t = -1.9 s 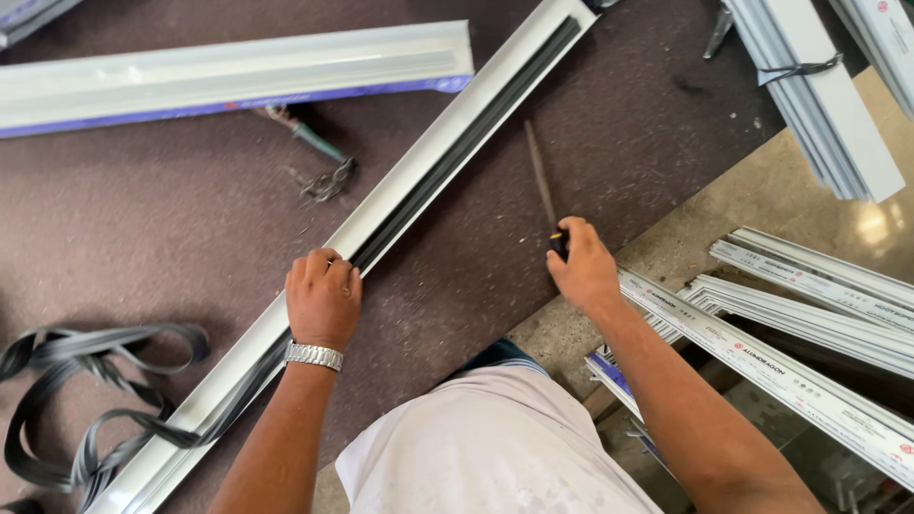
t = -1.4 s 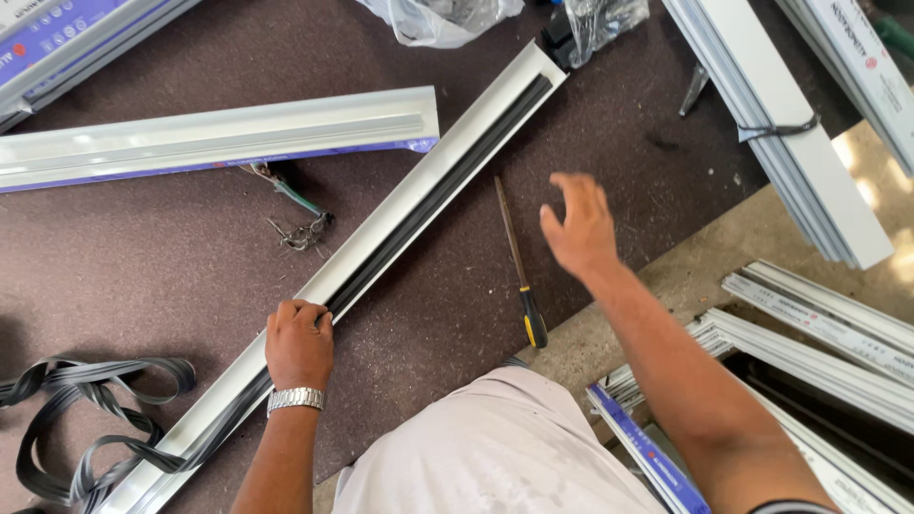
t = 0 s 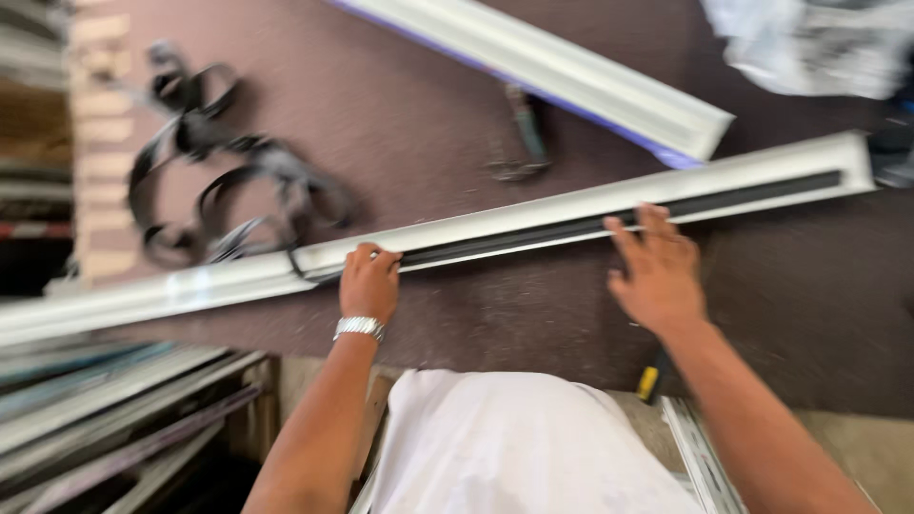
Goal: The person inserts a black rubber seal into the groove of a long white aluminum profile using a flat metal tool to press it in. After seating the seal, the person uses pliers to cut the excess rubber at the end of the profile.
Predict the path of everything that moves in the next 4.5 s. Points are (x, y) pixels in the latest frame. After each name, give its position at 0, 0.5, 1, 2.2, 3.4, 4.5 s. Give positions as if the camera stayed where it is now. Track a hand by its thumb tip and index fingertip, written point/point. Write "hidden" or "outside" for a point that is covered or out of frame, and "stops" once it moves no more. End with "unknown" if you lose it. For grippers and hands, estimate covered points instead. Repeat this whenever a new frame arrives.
long black rubber seal strip: (321, 274) (273, 266) (281, 273) (239, 258) outside outside
green-handled cutting pliers: (523, 121) (523, 121) (523, 121) (543, 86) (425, 373) (9, 351)
left hand: (399, 263)/(400, 255) (320, 301)/(312, 288) (275, 283)/(272, 271) (234, 272)/(224, 269) outside outside
right hand: (614, 274)/(614, 220) (682, 327)/(713, 288) (569, 343)/(593, 303) (593, 100)/(606, 79) (470, 357)/(479, 387) (99, 381)/(104, 339)

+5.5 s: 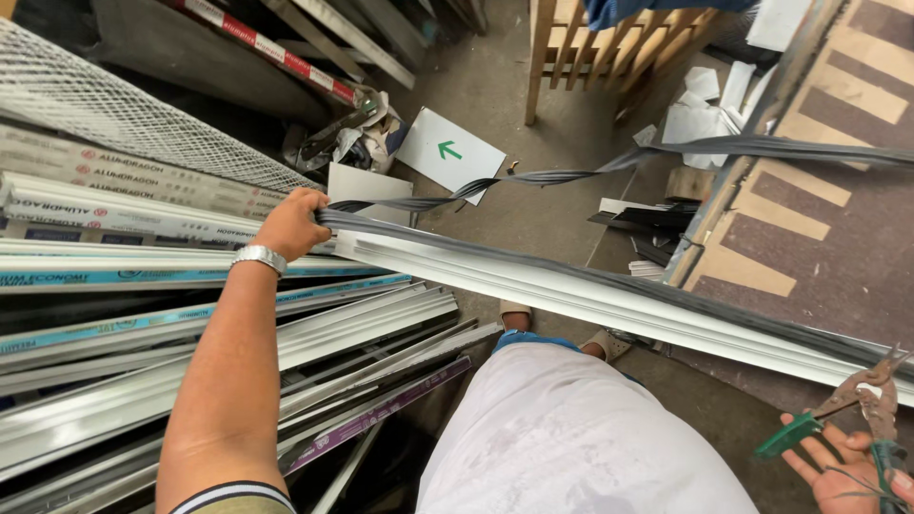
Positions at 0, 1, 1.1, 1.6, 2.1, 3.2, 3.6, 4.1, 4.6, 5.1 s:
long black rubber seal strip: (364, 224) (360, 246) (363, 245) (327, 207) (464, 178) (422, 163) (432, 171) (432, 178) (444, 176) (465, 184)
green-handled cutting pliers: (854, 411) (858, 403) (854, 409) (744, 387) (685, 344) (460, 244) (458, 240) (459, 241) (453, 240) (460, 251)
left hand: (329, 233)/(328, 211) (335, 244)/(323, 233) (334, 243)/(323, 234) (297, 199)/(290, 191) (433, 175)/(425, 182) (401, 179)/(403, 184) (402, 191)/(406, 193) (405, 198)/(411, 203) (416, 209)/(420, 211) (406, 201)/(409, 202)
right hand: (846, 427)/(845, 428) (862, 424)/(838, 409) (866, 442)/(839, 420) (744, 422)/(751, 376) (675, 399)/(688, 325) (470, 291)/(467, 235) (466, 286)/(460, 229) (473, 286)/(463, 229) (469, 281)/(462, 238) (474, 293)/(467, 257)

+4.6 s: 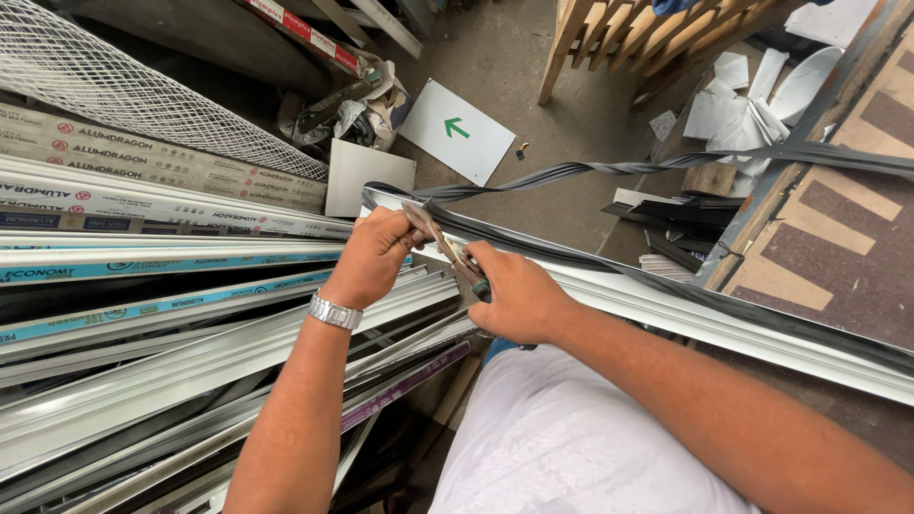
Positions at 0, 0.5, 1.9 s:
long black rubber seal strip: (450, 193) (472, 202) (549, 167)
green-handled cutting pliers: (460, 264) (467, 274) (657, 335)
left hand: (420, 230)/(424, 230) (409, 220)/(411, 220) (352, 46)/(349, 52)
right hand: (478, 309)/(470, 260) (483, 322)/(473, 278) (651, 385)/(640, 313)

